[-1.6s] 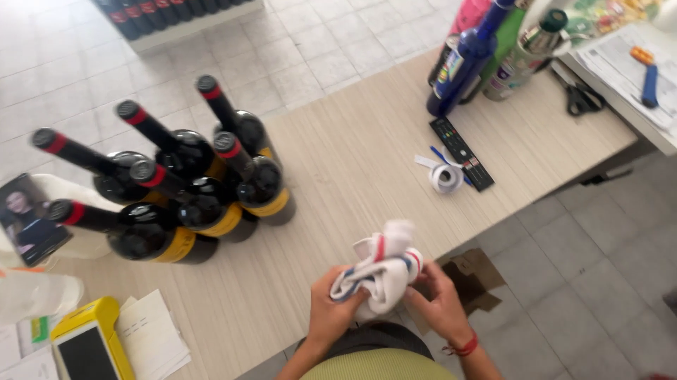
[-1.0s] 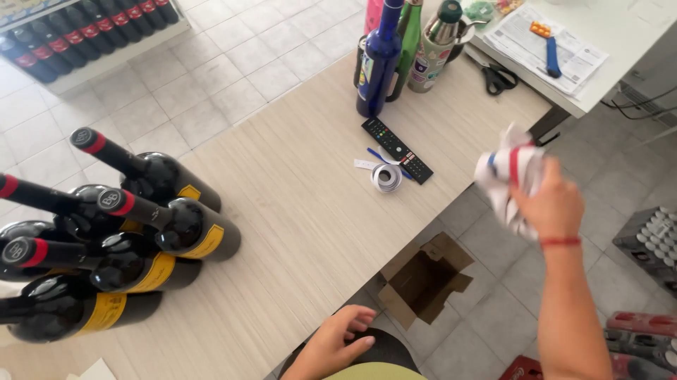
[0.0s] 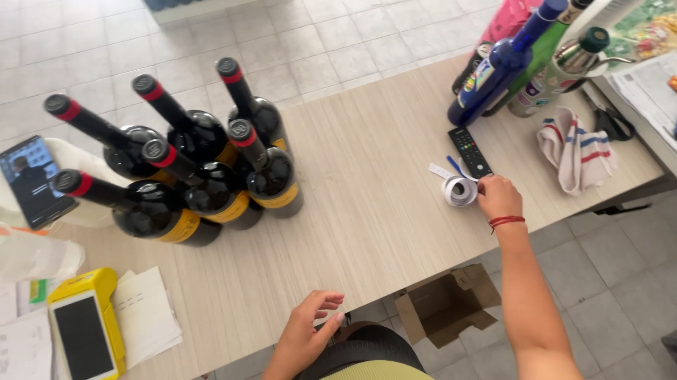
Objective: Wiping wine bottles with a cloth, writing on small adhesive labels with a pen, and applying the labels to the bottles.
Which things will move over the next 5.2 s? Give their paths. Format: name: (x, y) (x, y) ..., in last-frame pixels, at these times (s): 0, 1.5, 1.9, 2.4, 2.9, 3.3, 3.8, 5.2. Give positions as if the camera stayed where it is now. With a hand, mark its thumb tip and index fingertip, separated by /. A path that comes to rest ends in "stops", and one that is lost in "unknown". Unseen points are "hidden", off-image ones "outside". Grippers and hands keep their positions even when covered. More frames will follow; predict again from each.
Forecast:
roll of white adhesive labels: (459, 191) (300, 269) (209, 297) (191, 284) (180, 281) (175, 279) (187, 273) (176, 286)
blue ballpoint pen: (461, 172) (319, 256) (259, 289) (246, 284) (233, 293) (227, 293) stops
left hand: (341, 314)/(344, 303) (306, 307)/(278, 279) (207, 302)/(202, 285) (185, 291)/(184, 274) (178, 286)/(166, 268) (170, 281)/(168, 265) (190, 266)/(190, 258) (166, 280)/(167, 268)
right hand: (478, 193)/(477, 195) (317, 260)/(325, 257) (230, 291)/(236, 288) (214, 274)/(213, 270) (208, 269)/(208, 265) (203, 273)/(203, 267) stops

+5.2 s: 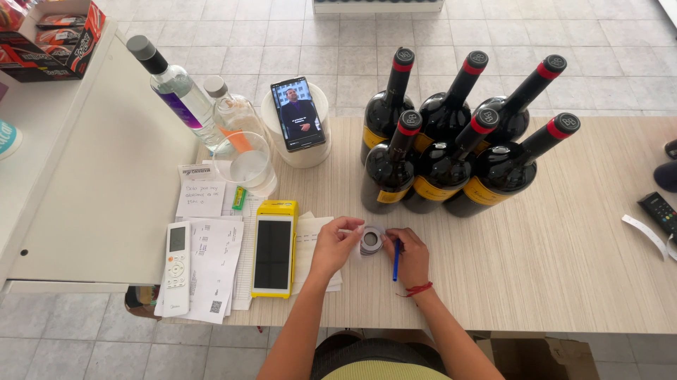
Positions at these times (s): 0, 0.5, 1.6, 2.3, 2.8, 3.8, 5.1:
blue ballpoint pen: (396, 261) (414, 272) (411, 284) (403, 293) (402, 292) (473, 297) (458, 288)
scrap of white label backing paper: hidden hidden hidden hidden (391, 250) (475, 262) (664, 247)
left hand: (368, 231)/(363, 221) (373, 247)/(366, 218) (392, 255)/(390, 254) (391, 248)/(389, 253) (392, 245)/(390, 251) (386, 255)/(381, 263) (399, 256)/(394, 256)
right hand: (383, 234)/(386, 233) (390, 238)/(385, 238) (391, 254)/(391, 261) (390, 255)/(393, 261) (390, 253)/(392, 249) (471, 263)/(470, 262) (446, 259)/(435, 253)

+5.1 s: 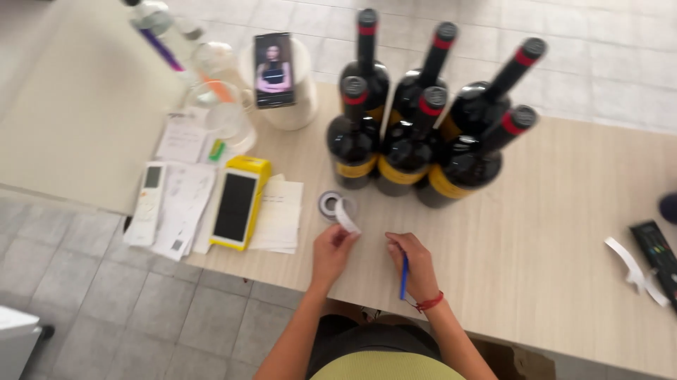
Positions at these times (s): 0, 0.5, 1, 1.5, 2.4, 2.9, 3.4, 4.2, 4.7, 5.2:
blue ballpoint pen: (404, 274) (365, 256) (360, 257) (358, 258) (360, 257) (360, 258) (359, 257) (368, 257) (378, 252) (374, 254)
left hand: (355, 232)/(351, 232) (351, 230)/(351, 228) (338, 246)/(338, 238) (337, 252)/(347, 232) (338, 253)/(348, 234) (337, 255)/(348, 236) (338, 255)/(348, 237) stops
right hand: (400, 245)/(390, 236) (356, 227)/(358, 230) (352, 226)/(358, 232) (355, 232)/(358, 240) (356, 229)/(356, 228) (356, 230)/(354, 228) (355, 230)/(354, 229) (362, 227)/(360, 226) (356, 234)/(359, 233) (351, 231)/(354, 239)

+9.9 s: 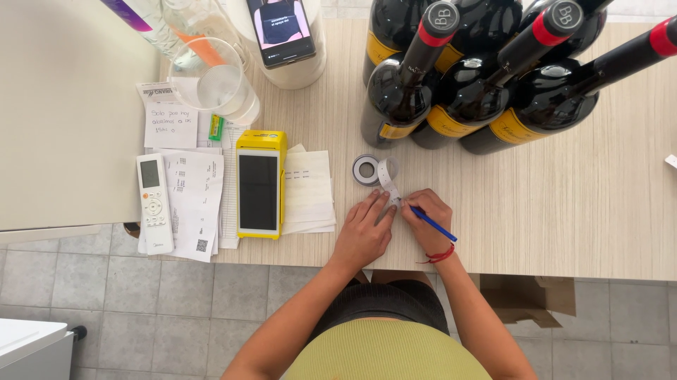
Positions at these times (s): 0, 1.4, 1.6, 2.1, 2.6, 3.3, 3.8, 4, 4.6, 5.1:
blue ballpoint pen: (431, 222) (417, 193) stops
dark wine bottle with yellow label and red neck band: (399, 93) (399, 93) (399, 93) (399, 93) (399, 93) (397, 103) (388, 110) stops
small white adhesive label: hidden (390, 201) (388, 199) (390, 195) (410, 198) (456, 181) (444, 178) (434, 174) (407, 163) (389, 138)
left hand: (387, 223)/(395, 207) (387, 191)/(373, 182) (386, 191)/(371, 181) (386, 186)/(369, 176) (382, 179)/(365, 168) (421, 72)/(453, 18) (432, 83)/(419, 39) (436, 74)/(400, 45) (428, 102)/(404, 60) (408, 108)/(408, 66)
right hand: (402, 198)/(407, 208) (395, 204)/(392, 196) (395, 201)/(389, 195) (397, 196)/(390, 196) (407, 196)/(405, 199) (448, 211)/(462, 196) (438, 204)/(452, 188) (431, 199)/(443, 185) (413, 169)/(416, 167) (392, 140)/(398, 141)

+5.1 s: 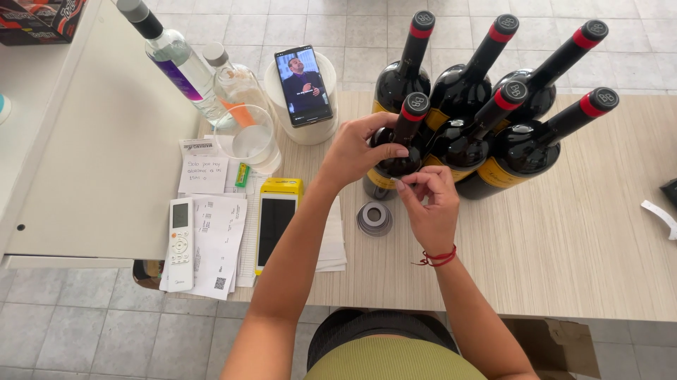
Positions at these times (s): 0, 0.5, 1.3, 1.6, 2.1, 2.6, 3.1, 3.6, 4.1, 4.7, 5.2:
blue ballpoint pen: (424, 206) (424, 206) (424, 206) (424, 206) (424, 206) (424, 206) (424, 206) (417, 203) (436, 209) (452, 245) (436, 252)
left hand: (411, 153)/(410, 122) (413, 154)/(411, 124) (414, 154)/(412, 125) (413, 154)/(411, 124) (412, 154)/(411, 125) (412, 154)/(411, 125) (352, 212)/(353, 204) (357, 231)/(357, 213) (354, 217)/(358, 212) (411, 260)/(416, 261) (407, 250)/(415, 237)
right hand: (399, 180)/(404, 181) (398, 171)/(409, 175) (407, 171)/(419, 177) (406, 175)/(419, 181) (394, 173)/(415, 181) (403, 174)/(420, 180) (424, 227)/(432, 224) (427, 228)/(433, 227) (430, 240)/(430, 235) (419, 241)/(414, 240) (414, 239)/(406, 237)

